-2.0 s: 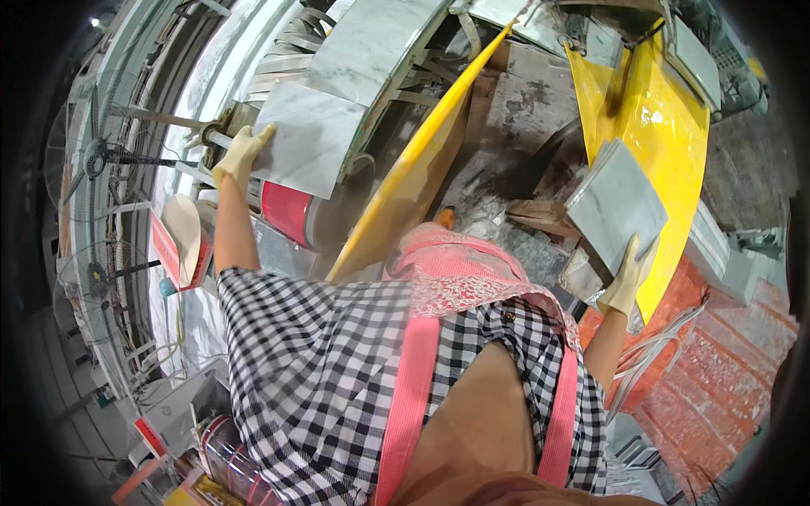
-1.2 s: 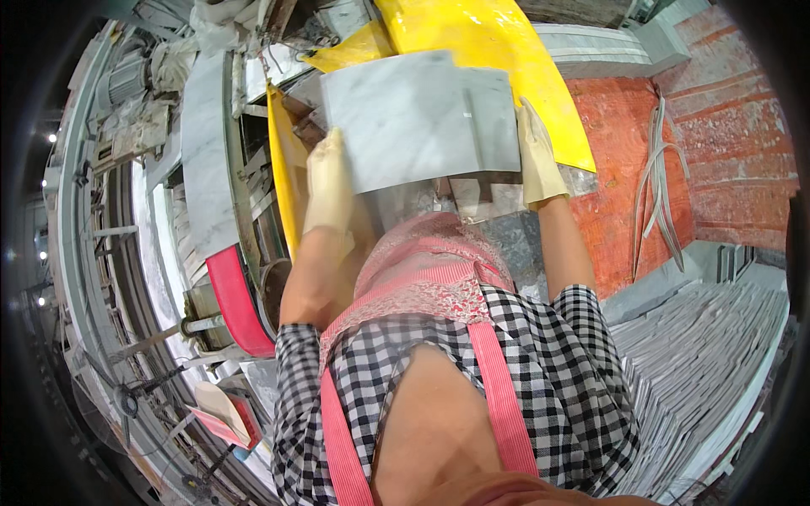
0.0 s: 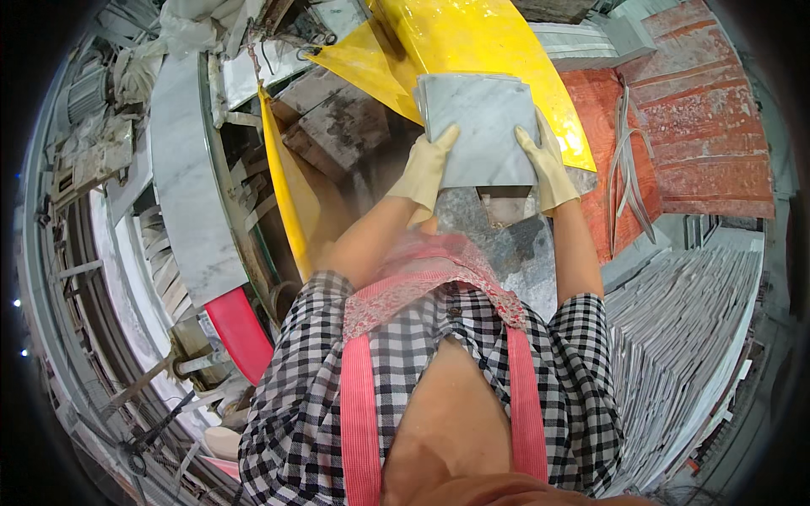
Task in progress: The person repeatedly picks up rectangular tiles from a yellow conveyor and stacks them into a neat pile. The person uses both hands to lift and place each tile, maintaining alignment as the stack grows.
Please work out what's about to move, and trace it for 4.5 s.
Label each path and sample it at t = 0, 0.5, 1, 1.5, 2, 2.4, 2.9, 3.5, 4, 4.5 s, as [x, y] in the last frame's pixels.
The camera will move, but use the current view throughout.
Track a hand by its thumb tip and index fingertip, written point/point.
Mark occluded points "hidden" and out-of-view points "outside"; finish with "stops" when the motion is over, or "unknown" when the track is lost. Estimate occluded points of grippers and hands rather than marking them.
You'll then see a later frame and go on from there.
stack of grey marble tiles: [478, 129] [477, 129] [505, 61] outside outside outside outside stops
left hand: [459, 123]/[452, 128] [452, 128]/[449, 126] [480, 45]/[477, 61] outside outside outside outside [362, 104]/[362, 86] [257, 182]/[227, 174] [247, 234]/[217, 236]
right hand: [513, 128]/[532, 107] [511, 121]/[513, 118] [549, 73]/[540, 77] outside outside outside unknown

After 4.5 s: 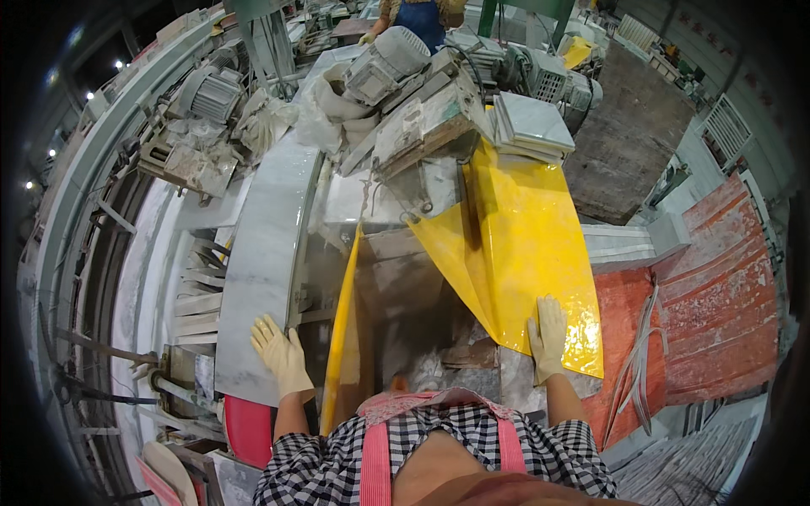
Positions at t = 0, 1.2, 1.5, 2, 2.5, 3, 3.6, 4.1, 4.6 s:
grey marble tile: [247, 368] [247, 368] [247, 368] [247, 368] [247, 368] [247, 368] [247, 368] [261, 396] [255, 396]
left hand: [291, 330]/[265, 315] [268, 328]/[254, 320] [269, 328]/[256, 320] [269, 327]/[256, 320] [269, 327]/[256, 320] [269, 328]/[256, 320] [269, 327]/[255, 318] [247, 346]/[218, 335] [225, 374]/[208, 380]

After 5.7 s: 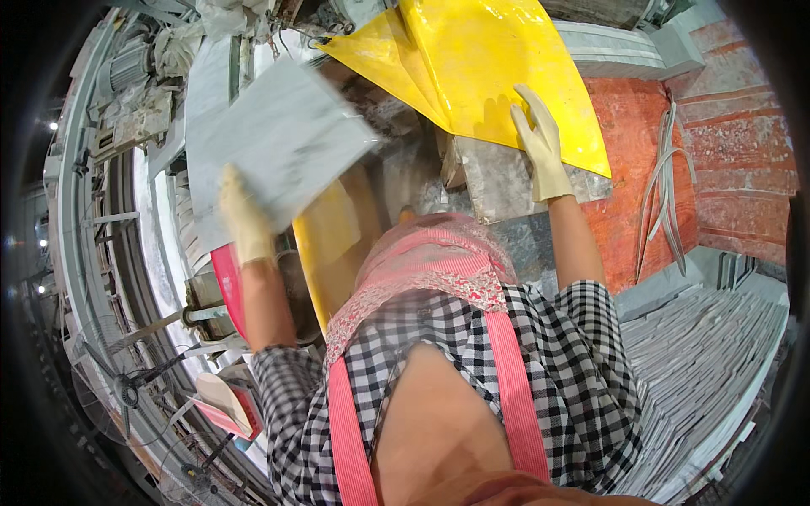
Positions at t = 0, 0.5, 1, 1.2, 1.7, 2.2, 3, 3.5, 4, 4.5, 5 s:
grey marble tile: [286, 142] [473, 143] [475, 145] [480, 146] [472, 150] [450, 147] hidden hidden hidden hidden hidden
grey marble tile: [216, 211] [216, 211] [231, 218] [239, 224] [210, 223] [286, 149] [468, 148] [470, 154] [480, 162] [439, 164] hidden
grey marble tile: hidden hidden hidden hidden hidden hidden [216, 168] [216, 168] [208, 174] [191, 186] [419, 156]
left hand: [227, 163]/[238, 158] [430, 124]/[444, 136] [218, 209]/[209, 214] [217, 237]/[210, 241] [178, 234]/[183, 236] [245, 181]/[254, 176] [349, 122]/[353, 146] [192, 215]/[199, 213] [165, 213]/[171, 211] [156, 210]/[165, 209] [349, 179]/[364, 178]
right hand: [512, 107]/[517, 89] [499, 134]/[507, 104] [510, 134]/[518, 105] [514, 140]/[519, 110] [512, 136]/[518, 112] [497, 119]/[505, 99] [503, 144]/[513, 114] [513, 154]/[520, 122] [518, 164]/[526, 132] [482, 160]/[494, 129] [482, 155]/[492, 130]

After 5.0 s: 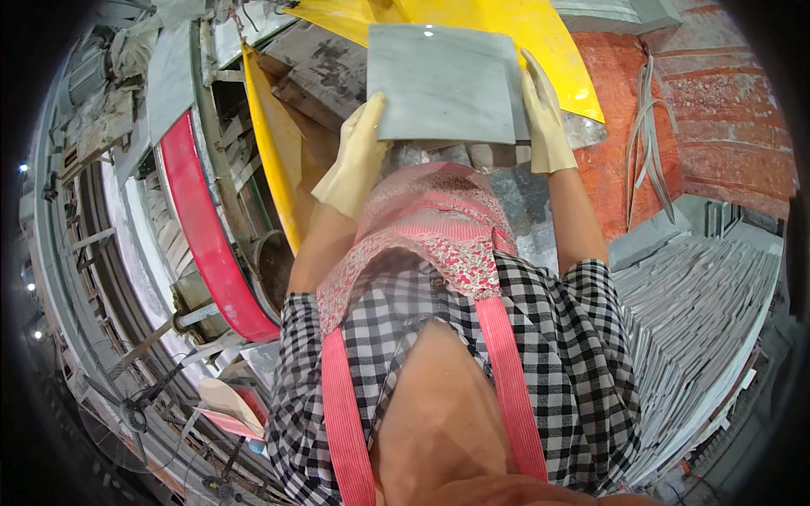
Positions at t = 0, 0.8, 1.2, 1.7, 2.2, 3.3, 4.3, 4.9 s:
grey marble tile: [442, 83] [472, 91] [489, 85] [515, 98] [532, 108] hidden hidden hidden
grey marble tile: [170, 104] [170, 104] [170, 104] [173, 125] [167, 110] [499, 120] [468, 132] [488, 124]
left hand: [381, 97]/[392, 101] [396, 89]/[379, 89] [436, 114]/[433, 102] [195, 122]/[208, 117] [171, 126]/[192, 124] [476, 133]/[486, 137] [525, 164]/[533, 184] [542, 194]/[542, 218]
right hand: [520, 74]/[524, 53] [505, 90]/[521, 61] [517, 86]/[531, 60] [540, 95]/[550, 70] [559, 100]/[568, 77] [578, 101]/[559, 84] [514, 85]/[522, 60] [534, 92]/[541, 66]

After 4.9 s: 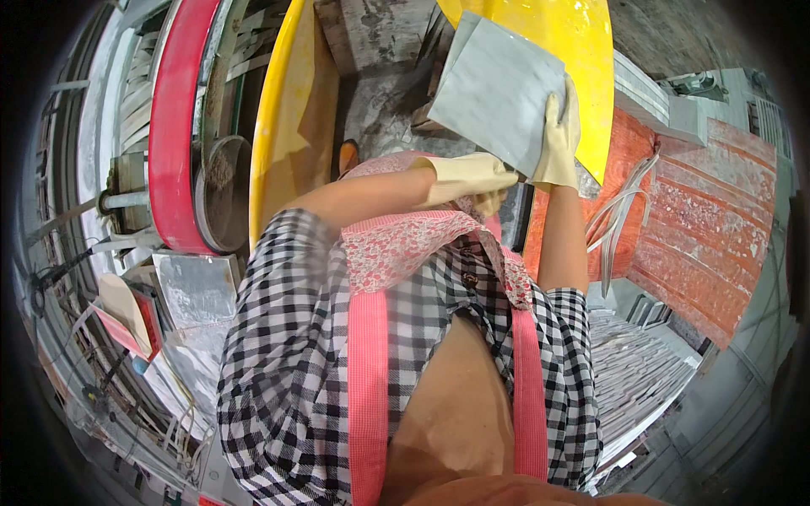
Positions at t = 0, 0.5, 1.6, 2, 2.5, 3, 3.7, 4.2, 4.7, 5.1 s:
grey marble tile: [497, 95] [509, 102] [529, 116] [526, 116] [516, 136] [500, 149] [531, 139] [560, 149] [590, 147] [662, 81]
left hand: [521, 174]/[509, 200] [476, 55]/[476, 72] [516, 90]/[482, 76] [511, 91]/[487, 83] [504, 90]/[497, 80] [505, 88]/[495, 78] [508, 96]/[481, 81] [538, 127]/[523, 136] [572, 132]/[549, 132] [658, 54]/[623, 65]
right hand: [551, 94]/[567, 79] [556, 101]/[573, 86] [570, 113]/[589, 106] [567, 90]/[584, 80] [478, 59]/[502, 43] [489, 48]/[505, 33] [580, 143]/[578, 136] [591, 163]/[586, 159] [608, 170]/[591, 164] [672, 118]/[651, 117]

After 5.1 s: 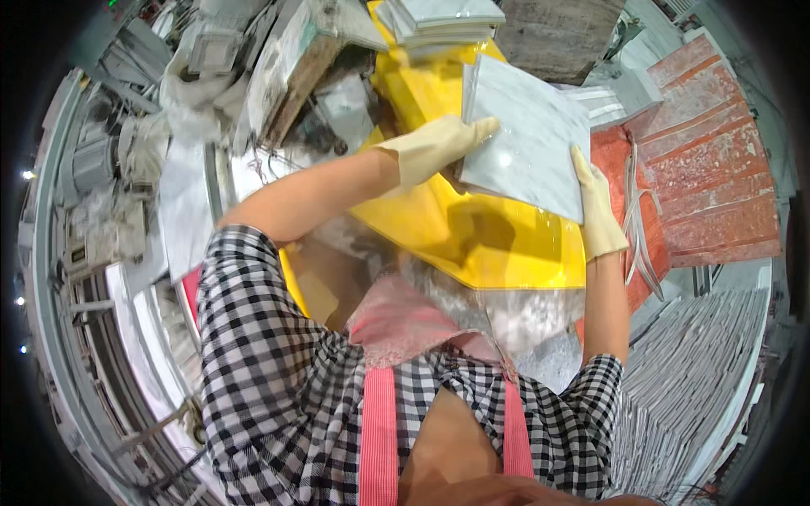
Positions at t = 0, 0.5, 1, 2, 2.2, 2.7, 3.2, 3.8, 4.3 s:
grey marble tile: [528, 137] [472, 3] [458, 6] [447, 18] [447, 18] hidden hidden hidden hidden
left hand: [501, 121]/[488, 155] outside/[437, 16] [438, 8]/[427, 22] [371, 26]/[370, 22] [277, 178]/[273, 169] [266, 282]/[248, 280] [266, 350]/[247, 349] [204, 276]/[194, 273] [193, 287]/[186, 284]
right hand: [573, 145]/[560, 154] outside/[511, 14] outside/[500, 8] [554, 156]/[552, 140] [529, 146]/[525, 131] [333, 177]/[333, 167] [211, 394]/[201, 380] [432, 154]/[427, 126] [450, 168]/[450, 140]

